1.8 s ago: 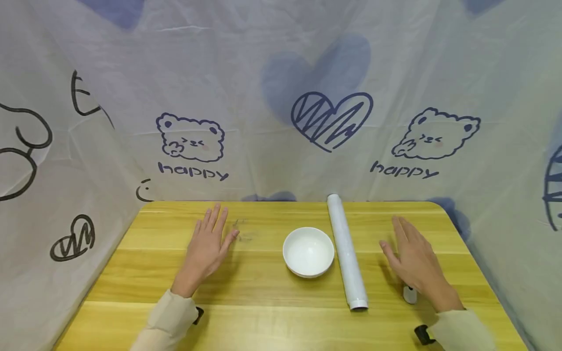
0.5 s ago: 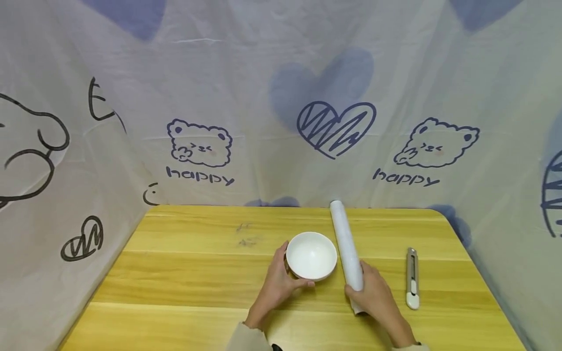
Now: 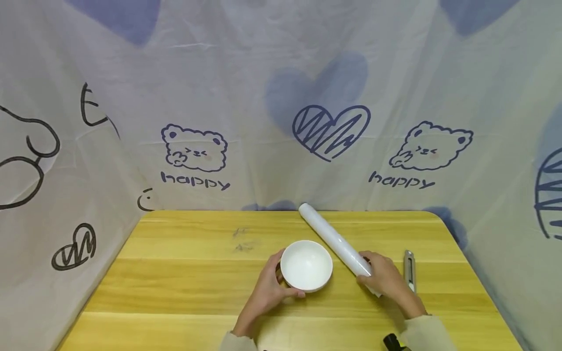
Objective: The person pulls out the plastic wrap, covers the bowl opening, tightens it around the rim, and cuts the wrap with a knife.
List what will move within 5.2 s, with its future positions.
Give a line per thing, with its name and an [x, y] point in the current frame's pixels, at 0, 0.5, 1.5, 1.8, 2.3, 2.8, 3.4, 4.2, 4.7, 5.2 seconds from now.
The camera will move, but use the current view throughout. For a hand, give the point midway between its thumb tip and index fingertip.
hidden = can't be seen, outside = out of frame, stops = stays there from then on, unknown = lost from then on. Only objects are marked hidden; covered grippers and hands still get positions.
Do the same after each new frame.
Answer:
white bowl: [306, 266] [307, 269] [309, 254] stops
roll of plastic wrap: [338, 245] [320, 232] [299, 224] [298, 224] [301, 223] stops
left hand: [295, 265] [291, 265] [292, 249] [292, 245] [273, 221] [268, 220] [266, 221] [264, 213] [264, 207] [261, 199]
right hand: [352, 260] [344, 240] [327, 219] [326, 219] [327, 219] [330, 221] [333, 221] [334, 213] [334, 206] [337, 198]

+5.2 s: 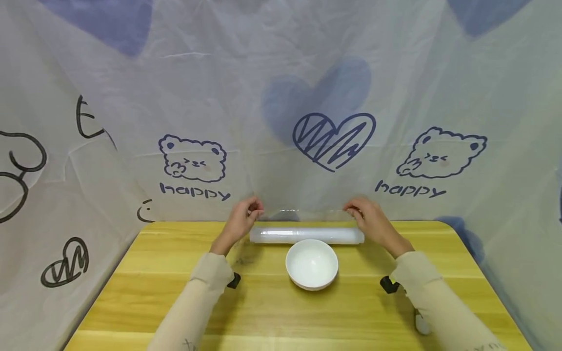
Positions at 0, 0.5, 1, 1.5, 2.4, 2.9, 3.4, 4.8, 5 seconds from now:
left hand: [262, 209] [259, 198] [259, 188] [258, 184] [253, 203] [253, 228] [256, 262] [264, 296] [268, 292]
right hand: [341, 208] [343, 194] [347, 185] [347, 181] [353, 201] [360, 232] [361, 264] [353, 302] [351, 297]

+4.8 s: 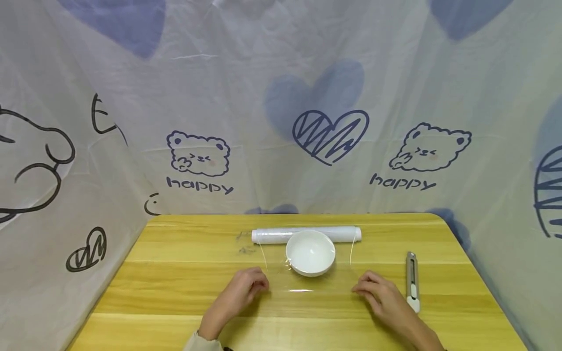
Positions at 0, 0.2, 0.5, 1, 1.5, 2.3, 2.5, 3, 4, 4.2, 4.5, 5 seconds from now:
roll of plastic wrap: [306, 233] [306, 233] [306, 233] [306, 233] [306, 233] [306, 233] [306, 233] [306, 233] [310, 233] [316, 237] [326, 249] [328, 260]
left hand: [266, 282] [269, 279] [273, 272] [279, 260] [280, 252] [280, 243] [281, 244] [286, 253] [284, 254] [280, 252] [277, 246] [275, 238]
right hand: [349, 285] [347, 282] [343, 277] [334, 265] [331, 254] [327, 244] [326, 245] [340, 224] [321, 226] [326, 234] [331, 249] [327, 258]

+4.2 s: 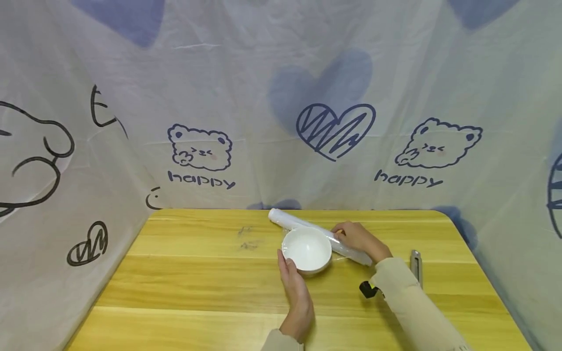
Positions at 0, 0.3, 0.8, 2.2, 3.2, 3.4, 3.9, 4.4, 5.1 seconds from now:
white bowl: [306, 251] [305, 253] [302, 250] [294, 247] [287, 247] [286, 248] [281, 248] stops
roll of plastic wrap: [319, 234] [329, 247] [330, 258] [333, 252] [333, 254] [335, 256] [336, 255] [341, 259] [344, 262]
left hand: [282, 249] [279, 243] [277, 235] [274, 230] [268, 230] [267, 230] [262, 230] unknown
right hand: [328, 231] [334, 247] [330, 256] [331, 242] [329, 238] [329, 240] [333, 240] [335, 245] [338, 245]

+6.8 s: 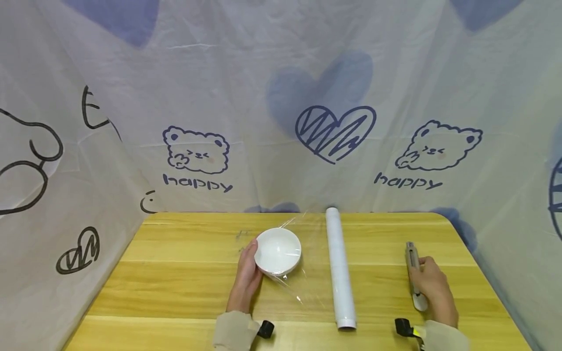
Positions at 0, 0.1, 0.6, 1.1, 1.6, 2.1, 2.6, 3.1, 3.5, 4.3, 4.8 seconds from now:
gray and white utility knife: [414, 274] [415, 270] [413, 256] [406, 252] [407, 249] [405, 250] [393, 242] [347, 235] [327, 227] [336, 224] [334, 218]
left hand: [258, 234] [259, 234] [258, 234] [258, 235] [258, 235] [257, 235] [254, 230] [275, 213] [309, 212] [314, 216] [320, 216]
right hand: [405, 258] [407, 252] [405, 246] [398, 244] [397, 245] [397, 247] [384, 237] [341, 232] [324, 227] [333, 224] [330, 219]

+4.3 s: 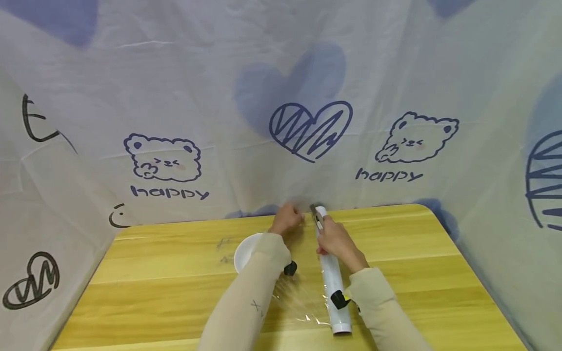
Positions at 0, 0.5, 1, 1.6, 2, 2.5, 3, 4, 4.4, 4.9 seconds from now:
gray and white utility knife: [320, 225] [317, 220] [316, 215] [316, 218] [316, 221] [315, 227] [315, 231] [318, 253] [319, 261] [318, 273]
right hand: [317, 224] [314, 219] [313, 219] [311, 221] [313, 225] [313, 232] [313, 239] [316, 261] [317, 270] [318, 279]

